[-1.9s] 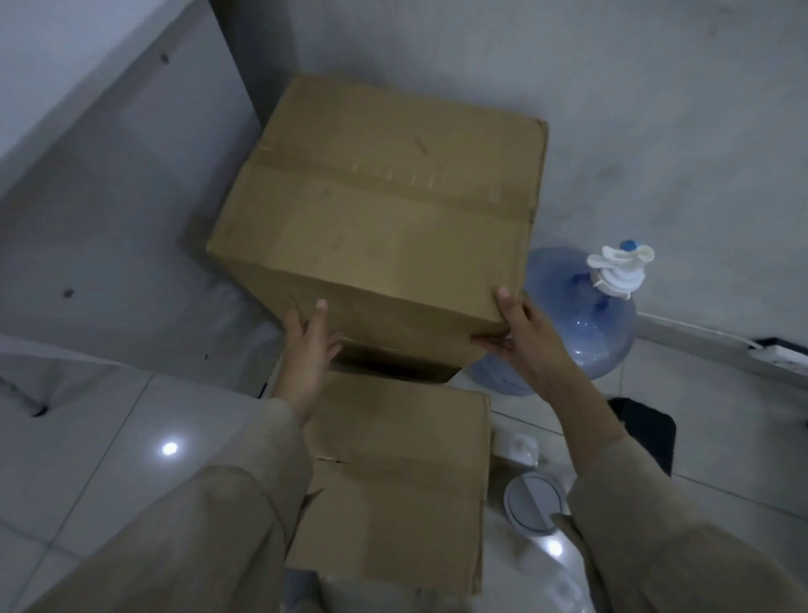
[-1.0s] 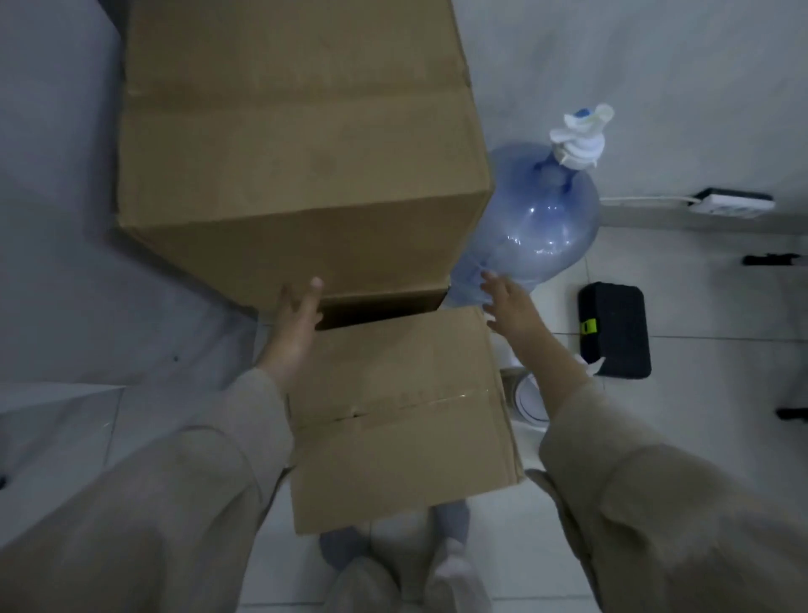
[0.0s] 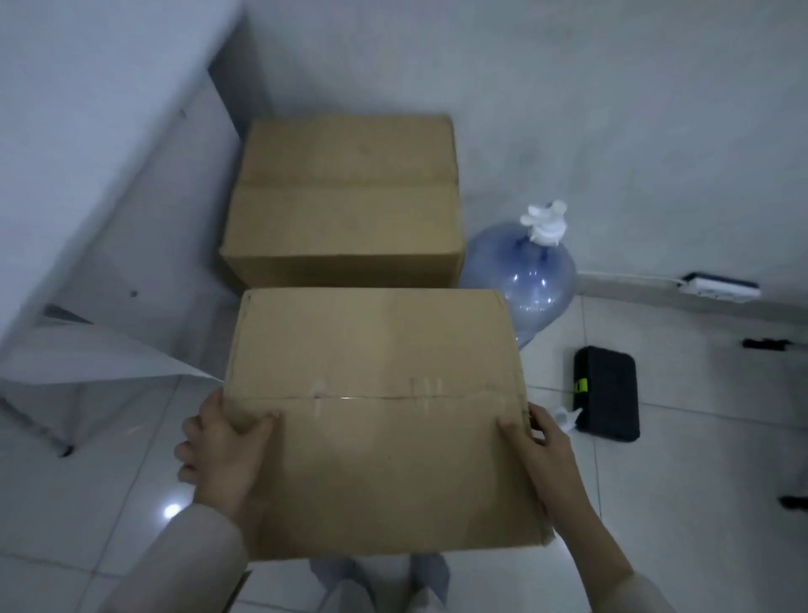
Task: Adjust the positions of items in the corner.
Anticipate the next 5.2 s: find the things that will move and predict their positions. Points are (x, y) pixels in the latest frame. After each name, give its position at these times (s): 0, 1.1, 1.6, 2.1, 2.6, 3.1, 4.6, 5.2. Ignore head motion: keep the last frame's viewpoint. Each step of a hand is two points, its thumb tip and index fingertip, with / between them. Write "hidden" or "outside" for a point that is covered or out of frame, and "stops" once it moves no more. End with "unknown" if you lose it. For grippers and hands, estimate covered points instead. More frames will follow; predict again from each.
brown cardboard box: (385, 417) (325, 38) outside (315, 16) (343, 107) (365, 84) (360, 109) (360, 109)
left hand: (276, 405)/(221, 383) outside outside (133, 24)/(70, 3) (238, 219)/(220, 212) (245, 229)/(227, 214) (331, 313)/(288, 295) (323, 308)/(280, 287)
right hand: (501, 415)/(511, 398) outside outside outside/(511, 42) (441, 226)/(459, 220) (462, 259)/(476, 233) (431, 322)/(442, 310) (423, 323)/(437, 315)

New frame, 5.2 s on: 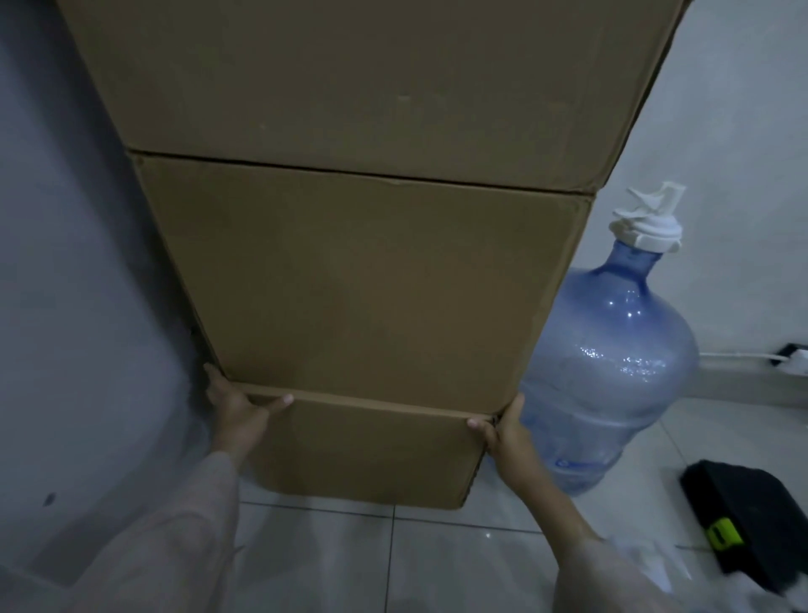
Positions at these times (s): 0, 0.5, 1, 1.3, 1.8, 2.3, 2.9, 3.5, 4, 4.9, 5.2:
brown cardboard box: (364, 452) (368, 451) (363, 470) stops
white pump bottle with amber liquid: (631, 581) (631, 581) (631, 581) (631, 581) (631, 581) (631, 581) (636, 591) (466, 564) (209, 558) (192, 529) (200, 513)
white pump bottle: hidden (755, 612) (755, 612) (755, 612) (755, 612) (755, 612) outside (548, 562) (261, 511) (221, 466) (221, 466)
left hand: (290, 400)/(218, 366) (304, 395)/(228, 370) (460, 413)/(384, 332) (455, 412)/(385, 334) (457, 454)/(435, 389) (604, 585)/(588, 512) (645, 604)/(621, 517) (460, 561)/(438, 506) (224, 555)/(183, 535) (220, 583)/(185, 538) (223, 578)/(203, 537)
right hand: (469, 413)/(491, 398) (511, 398)/(513, 393) (585, 398)/(662, 388) (571, 399)/(646, 383) (561, 467)/(564, 406) (731, 544)/(698, 517) (762, 593)/(766, 604) (538, 515)/(539, 527) (259, 484)/(258, 483) (239, 489)/(239, 476) (270, 566)/(267, 564)

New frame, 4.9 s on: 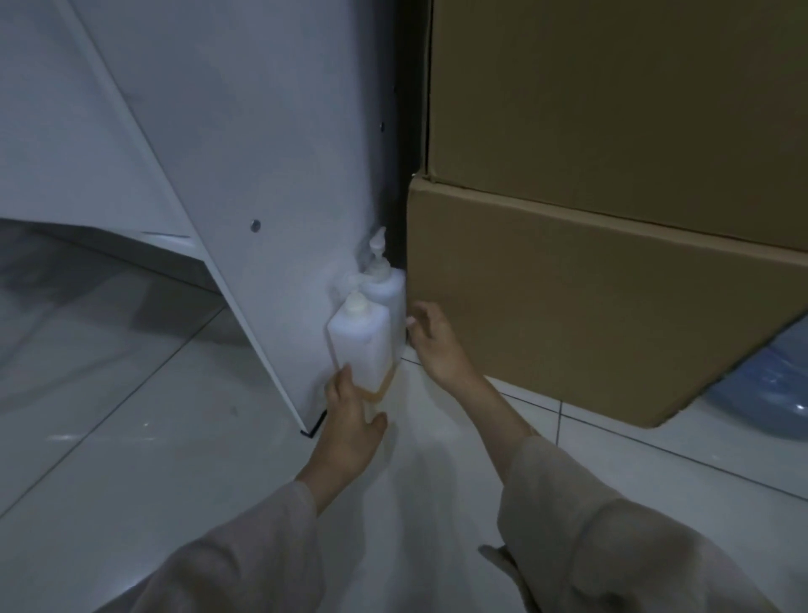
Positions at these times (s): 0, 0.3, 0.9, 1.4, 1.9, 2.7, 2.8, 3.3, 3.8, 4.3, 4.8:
white pump bottle: outside outside outside outside outside (462, 422) (418, 414) (344, 382) (355, 383) stops
left hand: (382, 409)/(350, 358) (385, 405)/(364, 365) outside unknown
right hand: (409, 321)/(405, 313) (437, 408)/(428, 408) outside unknown

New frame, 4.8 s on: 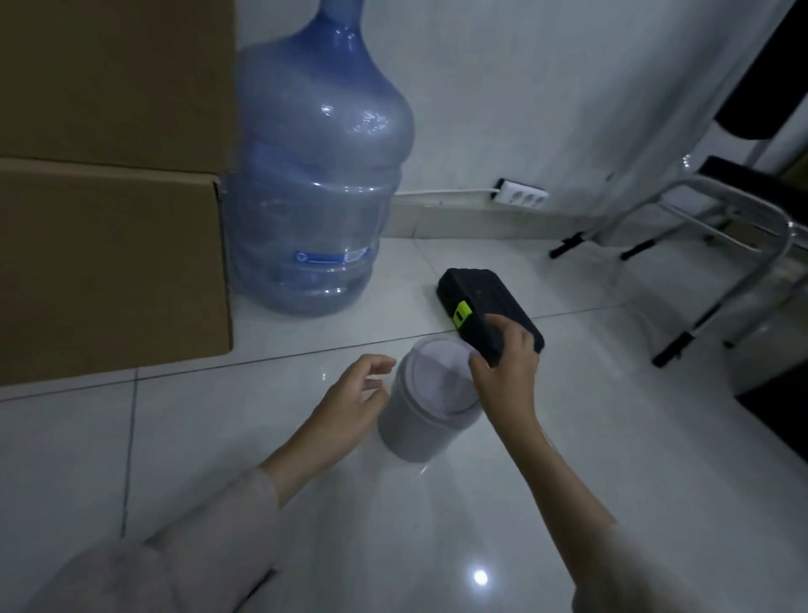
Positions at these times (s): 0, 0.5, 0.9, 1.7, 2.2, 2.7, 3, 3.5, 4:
small gray swing-lid bin: (432, 398) (356, 375) (87, 372) outside stops
black tool case with green latch: (489, 310) (489, 310) (489, 310) (489, 310) (489, 310) (489, 310) (504, 312) (496, 315) (436, 356)
left hand: (390, 385)/(401, 360) (329, 378)/(326, 346) outside outside (327, 385)/(335, 369) (443, 352)/(451, 344) (477, 340)/(461, 333) (461, 324)/(457, 333) (359, 334)/(361, 351)
right hand: (474, 357)/(490, 328) (384, 364)/(395, 345) (97, 357)/(120, 324) (22, 424)/(34, 398) (409, 359)/(400, 348) (545, 345)/(558, 354) (517, 326)/(535, 343) (502, 332)/(512, 342) (464, 356)/(462, 361)

